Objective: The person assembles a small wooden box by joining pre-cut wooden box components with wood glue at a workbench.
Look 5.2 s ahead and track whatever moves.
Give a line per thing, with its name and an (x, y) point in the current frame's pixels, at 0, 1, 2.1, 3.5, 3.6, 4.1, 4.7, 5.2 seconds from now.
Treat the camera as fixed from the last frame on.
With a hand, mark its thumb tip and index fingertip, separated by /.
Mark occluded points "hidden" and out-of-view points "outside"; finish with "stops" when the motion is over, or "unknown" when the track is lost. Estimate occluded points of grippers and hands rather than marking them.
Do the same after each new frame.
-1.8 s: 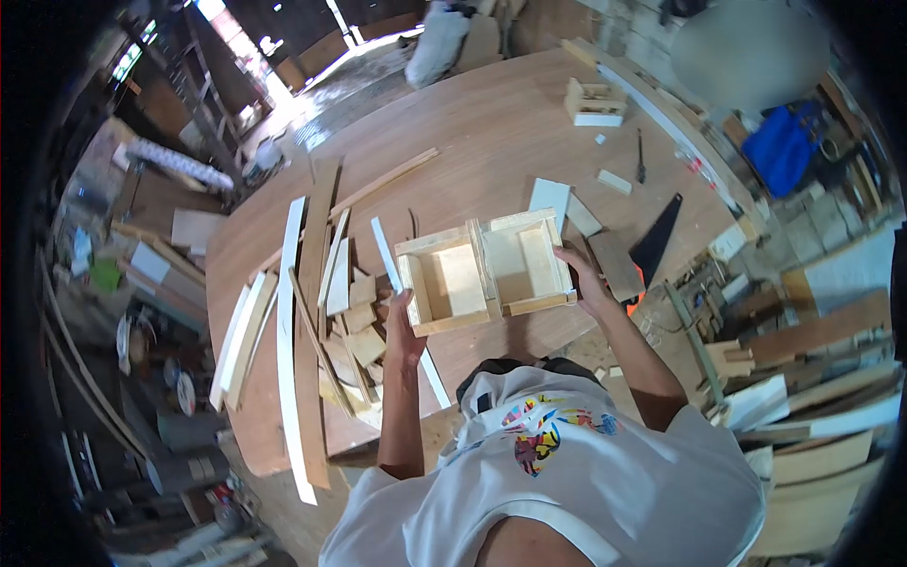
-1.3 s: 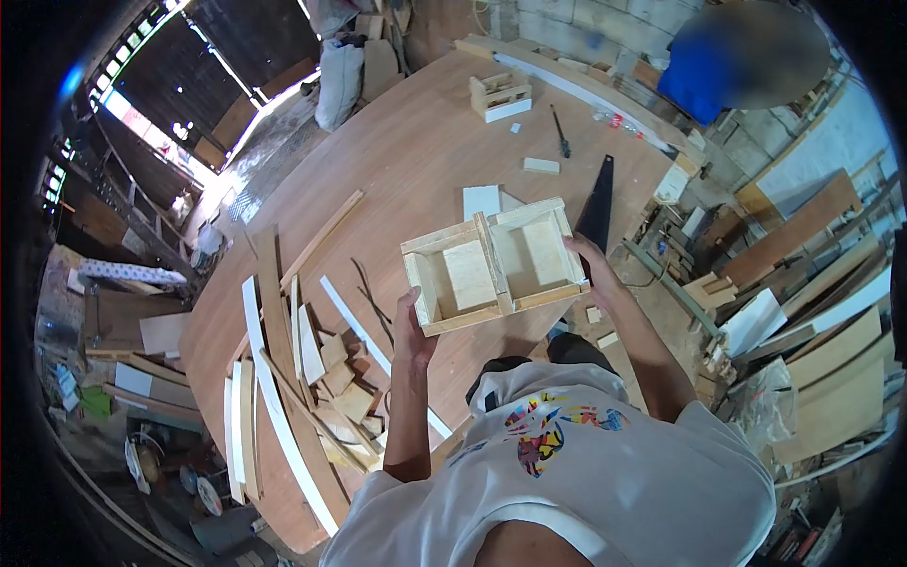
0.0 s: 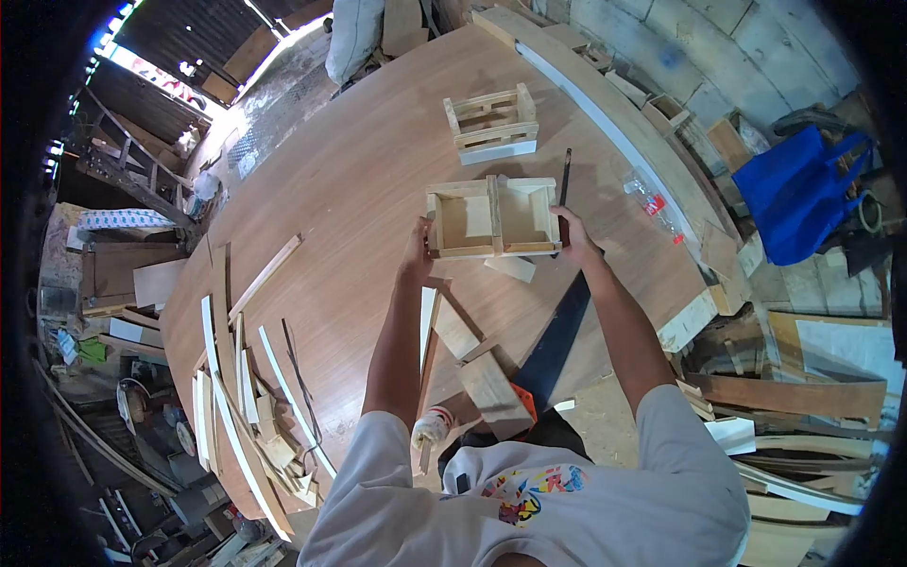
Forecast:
wooden box with center divider: (493, 217) (498, 184) stops
white wood glue jar: (431, 427) (431, 427) (431, 427) (434, 429) (436, 426) (416, 438) (367, 473) (356, 474)
left hand: (427, 218)/(442, 223) (431, 186)/(445, 197) (422, 193)/(425, 203) (377, 471)/(376, 462) (374, 480)/(374, 471) (355, 485)/(352, 476) (389, 477)/(368, 454) (376, 483)/(355, 450)
right hand: (554, 205)/(541, 209) (546, 165)/(537, 169) (566, 167)/(558, 174) (448, 446)/(456, 415) (441, 440)/(450, 408) (419, 447)/(429, 417) (376, 483)/(375, 453) (364, 479)/(370, 452)

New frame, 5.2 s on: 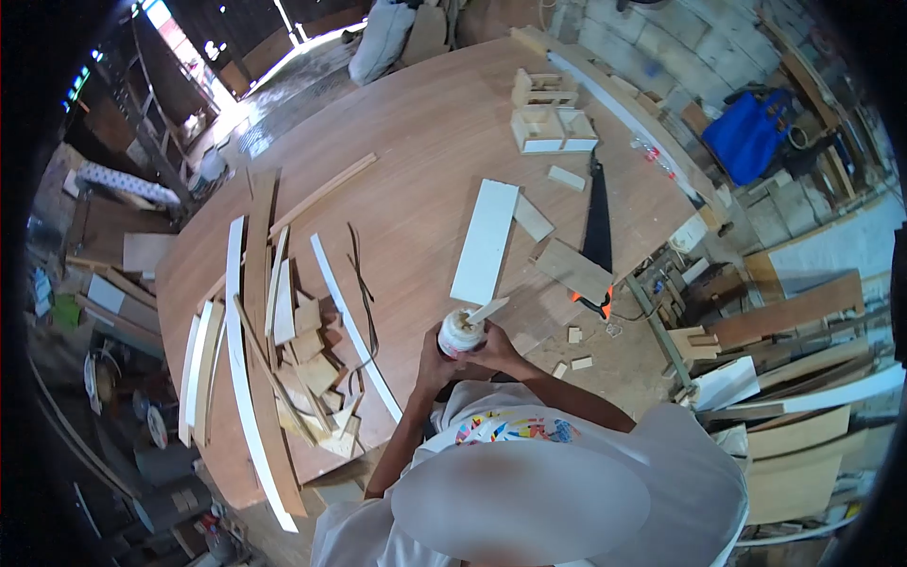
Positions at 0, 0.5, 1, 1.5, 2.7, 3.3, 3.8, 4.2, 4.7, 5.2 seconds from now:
white wood glue jar: (461, 333) (566, 230) (575, 199) (573, 191) stops
sanding block with maroon sandpaper: (572, 269) (572, 269) (572, 269) (563, 262) (480, 276) (433, 313) (435, 315) (447, 306) (521, 257) (550, 239)
left hand: (473, 357)/(447, 322) (403, 370)/(403, 366) (403, 427)/(405, 425) (422, 357)/(422, 354) (516, 308)/(475, 301) (455, 331)/(454, 337) (457, 332)/(455, 335) (474, 324)/(458, 327) (513, 299)/(479, 286) (501, 295)/(461, 273)
right hand: (458, 355)/(465, 321) (555, 236)/(575, 222) (561, 202)/(582, 197) (552, 259)/(562, 229) (541, 257)/(513, 238) (558, 271)/(527, 210) (566, 274)/(529, 201) (513, 281)/(491, 252) (529, 261)/(530, 253) (557, 244)/(559, 236)

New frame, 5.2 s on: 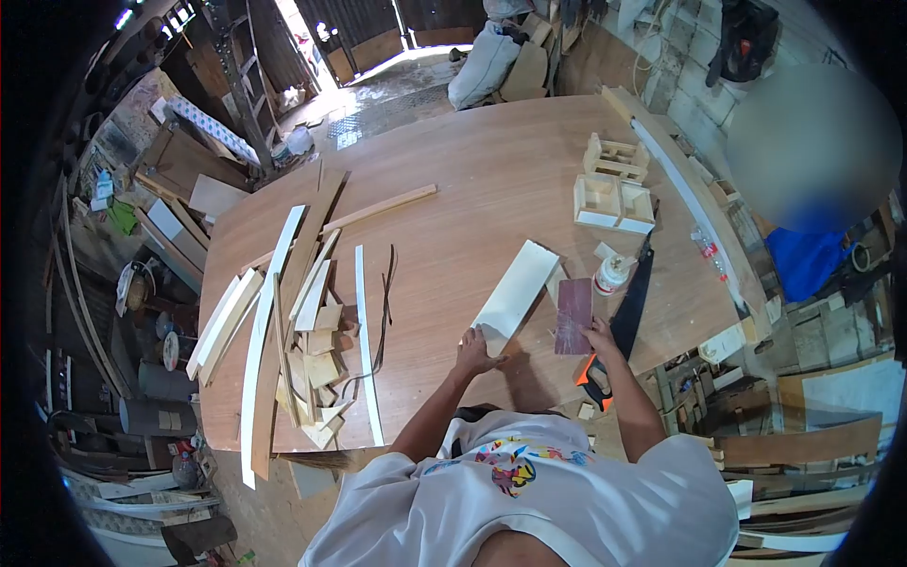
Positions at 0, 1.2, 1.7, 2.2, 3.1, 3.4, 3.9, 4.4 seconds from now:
wide white rectangular board: (513, 295) (460, 350) (426, 357) (410, 360) stops
thin white wood strip: (366, 346) (366, 346) (359, 350) (345, 347) stops
left hand: (507, 358)/(476, 325) (456, 409)/(443, 399) (357, 409)/(357, 406) (334, 421)/(333, 422) (333, 423)/(328, 423) (323, 398)/(319, 401) (320, 338)/(299, 340) (308, 324)/(302, 336)
right hand: (579, 324)/(585, 316) (460, 375)/(462, 374) (421, 377)/(423, 374) (409, 390)/(410, 393) (448, 401)/(445, 400) (450, 403)/(447, 402) (461, 402)/(458, 404) (462, 402)/(459, 404)

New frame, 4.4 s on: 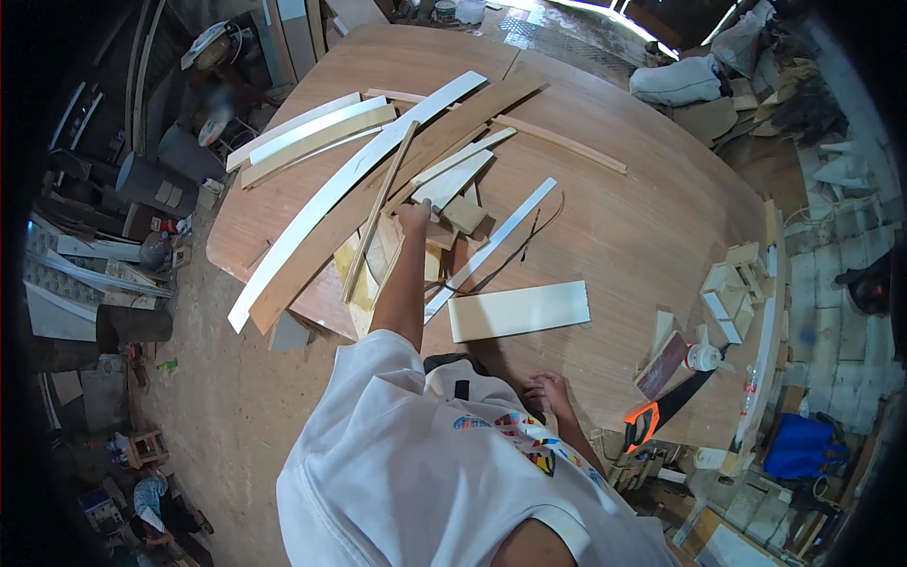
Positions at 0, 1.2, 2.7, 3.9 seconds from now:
wide white rectangular board: (519, 310) (519, 310) (572, 273) (562, 293)
short white plank offcut: (452, 180) (413, 206) (422, 218) (422, 218)
left hand: (429, 201)/(408, 206) (371, 225)/(372, 224) (521, 323)/(537, 316) (567, 321)/(576, 305)
right hand: (537, 378)/(531, 377) (537, 375)/(531, 375) (560, 352)/(554, 332) (589, 357)/(638, 298)

